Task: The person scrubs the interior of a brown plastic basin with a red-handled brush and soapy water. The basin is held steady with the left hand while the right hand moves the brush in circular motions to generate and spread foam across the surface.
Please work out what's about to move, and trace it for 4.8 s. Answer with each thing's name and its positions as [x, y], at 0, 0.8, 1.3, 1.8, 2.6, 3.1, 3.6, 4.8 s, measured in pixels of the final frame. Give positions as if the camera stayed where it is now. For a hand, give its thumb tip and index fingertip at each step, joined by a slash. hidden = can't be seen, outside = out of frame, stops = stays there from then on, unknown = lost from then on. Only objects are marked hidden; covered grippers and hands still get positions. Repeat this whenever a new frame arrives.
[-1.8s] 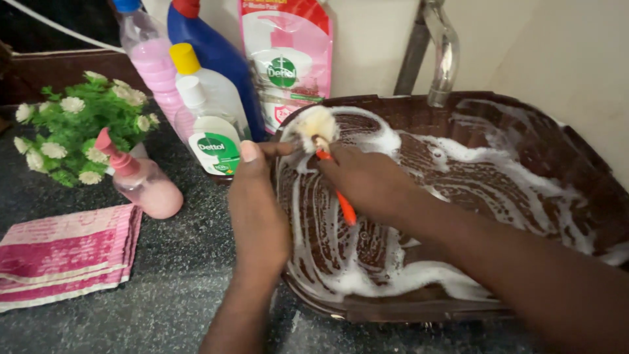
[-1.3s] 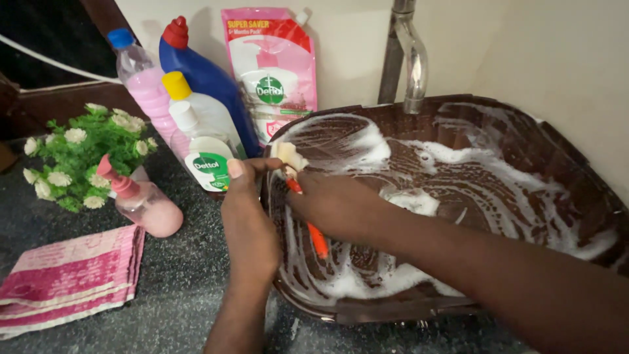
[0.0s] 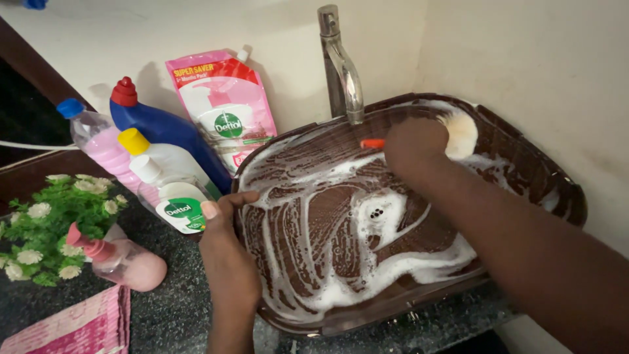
red-handled brush: [418, 140] [430, 141] [424, 137] [478, 196] [576, 173] [466, 214] [431, 169] [393, 232]
left hand: [202, 202]/[257, 199] [210, 199]/[258, 200] [217, 200]/[256, 202] [226, 198]/[248, 200] [230, 200]/[249, 205] [231, 202]/[248, 208] [233, 205]/[247, 205] [238, 201]/[252, 204]
right hand: [398, 147]/[400, 148] [412, 161]/[413, 152] [410, 160]/[408, 152] [453, 190]/[468, 201] [554, 157]/[577, 166] [447, 213]/[464, 215] [415, 174]/[422, 174] [382, 252]/[381, 252]

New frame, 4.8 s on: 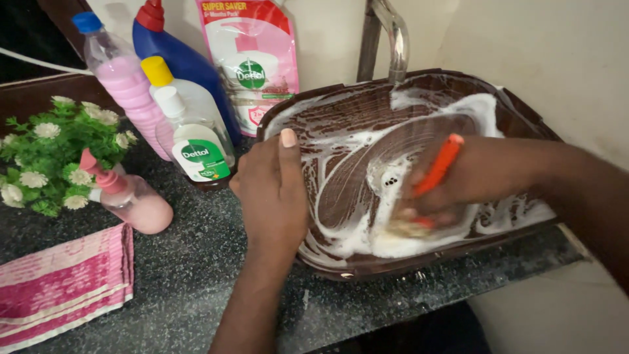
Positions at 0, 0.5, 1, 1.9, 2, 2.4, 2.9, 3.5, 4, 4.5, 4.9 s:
red-handled brush: [426, 192] [469, 135] [464, 100] [376, 180] [399, 196] [338, 177] [312, 140] [335, 140] [403, 126] [468, 117] [505, 92]
left hand: [287, 140]/[291, 149] [289, 140]/[291, 153] [288, 138]/[290, 146] [263, 142]/[278, 149] [258, 142]/[278, 148] [237, 144]/[269, 139] [242, 143]/[272, 140] [280, 137]/[283, 154] [287, 140]/[284, 147] stops
right hand: [415, 210]/[408, 211] [463, 139]/[472, 145] [454, 103]/[460, 102] [365, 187]/[371, 191] [382, 205]/[392, 207] [331, 186]/[327, 192] [308, 150]/[317, 158] [332, 160]/[337, 155] [405, 134]/[401, 127] [467, 114]/[464, 123] [485, 103]/[487, 110]

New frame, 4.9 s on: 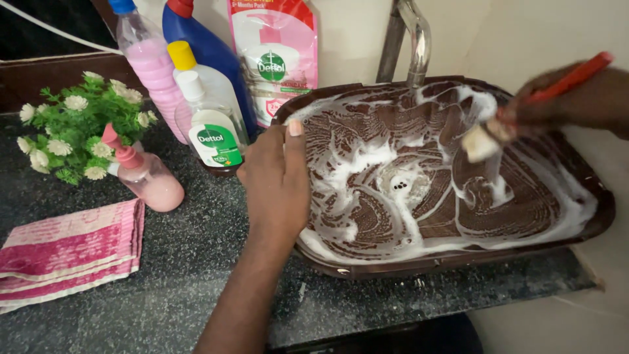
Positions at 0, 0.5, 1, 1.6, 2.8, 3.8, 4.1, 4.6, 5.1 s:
red-handled brush: [526, 106] [512, 90] [594, 175] [589, 146] [540, 156] [388, 208] [363, 199] [351, 192] [344, 176]
left hand: [296, 129]/[294, 138] [294, 129]/[292, 140] [290, 128]/[294, 139] [292, 129]/[297, 141] [287, 125]/[291, 129] [279, 130]/[284, 140] [259, 128]/[281, 129] [242, 127]/[286, 136] [238, 128]/[290, 131]
right hand: [503, 115]/[506, 123] [501, 98]/[512, 88] [545, 188]/[550, 190] [556, 179]/[560, 176] [506, 174]/[520, 180] [377, 210]/[389, 214] [348, 204]/[368, 208] [331, 206]/[343, 203] [334, 176]/[333, 179]

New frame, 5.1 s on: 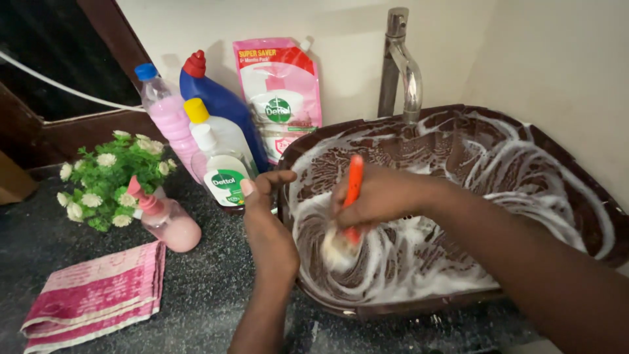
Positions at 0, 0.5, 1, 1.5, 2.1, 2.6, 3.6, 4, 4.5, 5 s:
red-handled brush: [347, 216] [349, 188] [330, 174] [319, 194] [348, 172] [423, 152] [543, 127] [486, 125] [573, 140] [531, 214]
left hand: [242, 183]/[291, 179] [243, 183]/[292, 178] [245, 185]/[289, 178] [283, 178]/[295, 181] [319, 187]/[311, 182] [326, 194]/[306, 194] [329, 195]/[307, 195] [328, 198]/[310, 195] [329, 197]/[311, 191] [330, 195]/[313, 191]
right hand: [337, 217]/[337, 219] [343, 200]/[348, 195] [322, 189]/[325, 188] [334, 200]/[327, 191] [348, 181]/[348, 176] [416, 164]/[413, 162] [517, 155]/[519, 150] [497, 139]/[476, 123] [561, 154]/[572, 145] [523, 226]/[530, 221]

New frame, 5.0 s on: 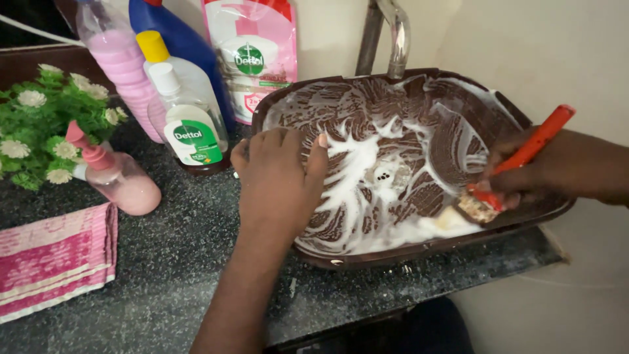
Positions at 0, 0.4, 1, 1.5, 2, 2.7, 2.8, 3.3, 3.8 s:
red-handled brush: [503, 172] [477, 168] [460, 131] [457, 130] [459, 101] [439, 132] [438, 138] [335, 120] [355, 145]
left hand: [323, 145]/[302, 141] [326, 141]/[306, 138] [323, 137]/[306, 138] [322, 139]/[305, 134] [320, 139]/[305, 133] [315, 137]/[305, 128] [315, 135]/[305, 128] [306, 135]/[298, 124] [251, 124]/[293, 122]
right hand: [496, 183]/[501, 179] [469, 174]/[458, 174] [444, 134]/[456, 139] [439, 134]/[450, 144] [453, 102]/[453, 111] [437, 146]/[444, 139] [444, 165]/[455, 164] [335, 132]/[329, 123] [353, 151]/[353, 157]

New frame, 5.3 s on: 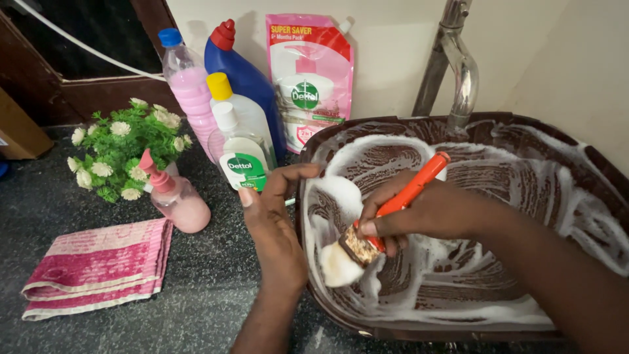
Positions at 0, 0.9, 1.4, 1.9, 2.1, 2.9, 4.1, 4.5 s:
red-handled brush: [385, 216] [380, 214] [398, 229] [376, 211] [369, 191] [354, 199] [424, 169] [365, 216]
left hand: [239, 189]/[314, 176] [279, 137]/[326, 154] [254, 147]/[307, 158] [250, 151]/[306, 163] [250, 152]/[305, 164] [248, 152]/[301, 165] [245, 155]/[300, 170] [245, 155]/[298, 170]
right hand: [369, 229]/[372, 236] [375, 233]/[369, 224] [397, 247]/[383, 247] [372, 225]/[361, 233] [367, 210]/[350, 209] [352, 220]/[344, 209] [423, 197]/[418, 185] [371, 241]/[365, 231]

